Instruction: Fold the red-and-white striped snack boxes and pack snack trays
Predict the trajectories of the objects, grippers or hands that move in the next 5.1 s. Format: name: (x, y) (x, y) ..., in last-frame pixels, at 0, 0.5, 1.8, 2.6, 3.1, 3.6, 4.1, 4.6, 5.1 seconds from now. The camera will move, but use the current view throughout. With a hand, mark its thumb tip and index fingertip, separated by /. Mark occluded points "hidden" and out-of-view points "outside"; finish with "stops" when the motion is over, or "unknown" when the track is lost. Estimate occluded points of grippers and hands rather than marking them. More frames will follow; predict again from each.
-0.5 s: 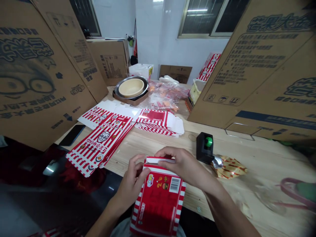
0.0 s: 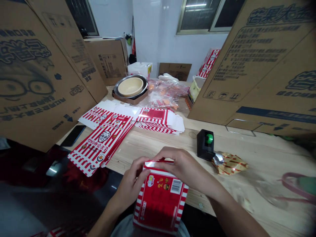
red-and-white striped snack box: (160, 197) (159, 196) (157, 202) (157, 199) (133, 183) (128, 191) (131, 193) (130, 195) (140, 197)
left hand: (144, 169)/(147, 159) (144, 166)/(143, 148) (141, 172)/(145, 165) (141, 171)/(144, 164) (124, 153)/(125, 150) (133, 160)/(135, 159) (137, 157)/(141, 158) (153, 163)/(156, 168) (144, 156)/(149, 160)
right hand: (157, 164)/(153, 163) (163, 160)/(157, 159) (174, 170)/(165, 166) (182, 168)/(178, 168) (208, 155)/(206, 150) (211, 149)/(211, 153) unknown

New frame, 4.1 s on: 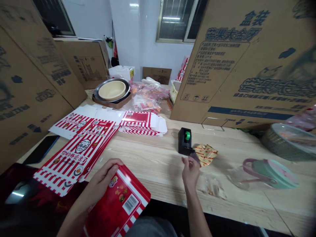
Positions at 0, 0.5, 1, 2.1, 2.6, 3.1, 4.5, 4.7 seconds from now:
red-and-white striped snack box: (116, 205) (114, 208) (126, 207) (143, 167) (143, 167) (143, 167) (139, 170) (126, 173)
clear packet of orange and red snacks: (146, 105) (146, 105) (146, 105) (146, 105) (147, 102) (146, 96) (172, 170) (169, 171)
left hand: (118, 165)/(122, 165) (133, 169)/(138, 174) (124, 164)/(129, 166) unknown

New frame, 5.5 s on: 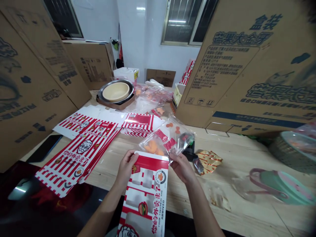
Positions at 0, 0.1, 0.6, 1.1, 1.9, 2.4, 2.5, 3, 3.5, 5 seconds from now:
red-and-white striped snack box: (145, 197) (145, 197) (151, 199) (146, 198) (144, 201) (147, 193) (147, 192) (149, 161) (148, 163) (147, 168)
clear packet of orange and red snacks: (165, 140) (165, 143) (164, 144) (145, 195) (141, 201) (142, 195) (142, 192) hidden hidden hidden
left hand: (139, 153)/(138, 154) (138, 154)/(136, 152) (146, 160)/(140, 166) (139, 157)/(138, 162) (142, 160)/(139, 165) unknown
right hand: (169, 154)/(169, 152) (170, 158)/(168, 154) (179, 132)/(188, 121) (164, 159)/(160, 162) (160, 167)/(161, 173) (164, 159)/(164, 168) (164, 155)/(164, 166) (161, 170)/(161, 168) (166, 158)/(159, 151) (157, 172)/(155, 167)

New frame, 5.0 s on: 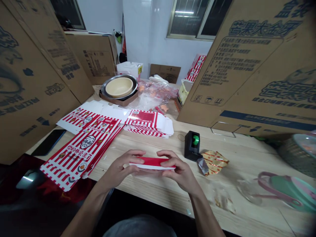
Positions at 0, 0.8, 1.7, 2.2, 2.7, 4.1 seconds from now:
red-and-white striped snack box: (151, 166) (150, 164) (150, 184) (140, 215) (127, 161) (133, 161)
left hand: (137, 167)/(143, 163) (136, 158)/(143, 155) (142, 157)/(146, 156) (154, 175)/(154, 180) (131, 135)/(128, 130) (203, 209)/(202, 186)
right hand: (163, 172)/(161, 168) (199, 149)/(196, 152) (187, 160)/(186, 149) (156, 186)/(150, 151) (214, 193)/(208, 186) (220, 203)/(219, 203)

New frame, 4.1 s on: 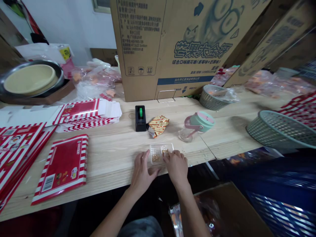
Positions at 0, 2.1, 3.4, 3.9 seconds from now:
gold striped foil wrapper: (158, 126) (158, 126) (158, 122) (169, 130)
clear plastic tray with crumbs: (161, 154) (146, 195) (191, 157) (193, 159)
left hand: (155, 167)/(149, 150) (131, 193)/(129, 163) (154, 126)/(156, 126) (165, 135)/(163, 136)
right hand: (166, 156)/(167, 156) (183, 221)/(171, 169) (199, 158)/(196, 155) (206, 162)/(200, 158)

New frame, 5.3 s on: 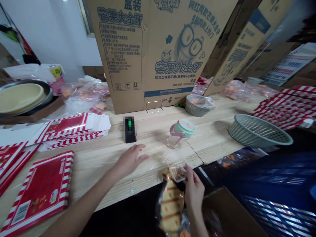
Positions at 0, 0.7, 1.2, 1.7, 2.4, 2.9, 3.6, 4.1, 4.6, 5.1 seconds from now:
gold striped foil wrapper: (170, 205) (177, 200) (180, 198) (173, 193) (162, 233) outside outside outside outside outside
clear plastic tray with crumbs: (177, 171) (163, 157) (164, 157) (164, 157) (164, 168) (145, 214) (144, 233) outside hidden hidden
left hand: (148, 160)/(147, 151) (158, 203)/(158, 190) (162, 196)/(164, 192) (159, 203)/(160, 195) (151, 220)/(153, 223) outside outside outside outside outside
right hand: (187, 168)/(184, 165) (174, 163)/(168, 164) (174, 163)/(168, 165) (174, 163)/(168, 166) (176, 170)/(171, 165) (161, 218)/(156, 201) (151, 229)/(151, 201) outside/(131, 235) outside outside

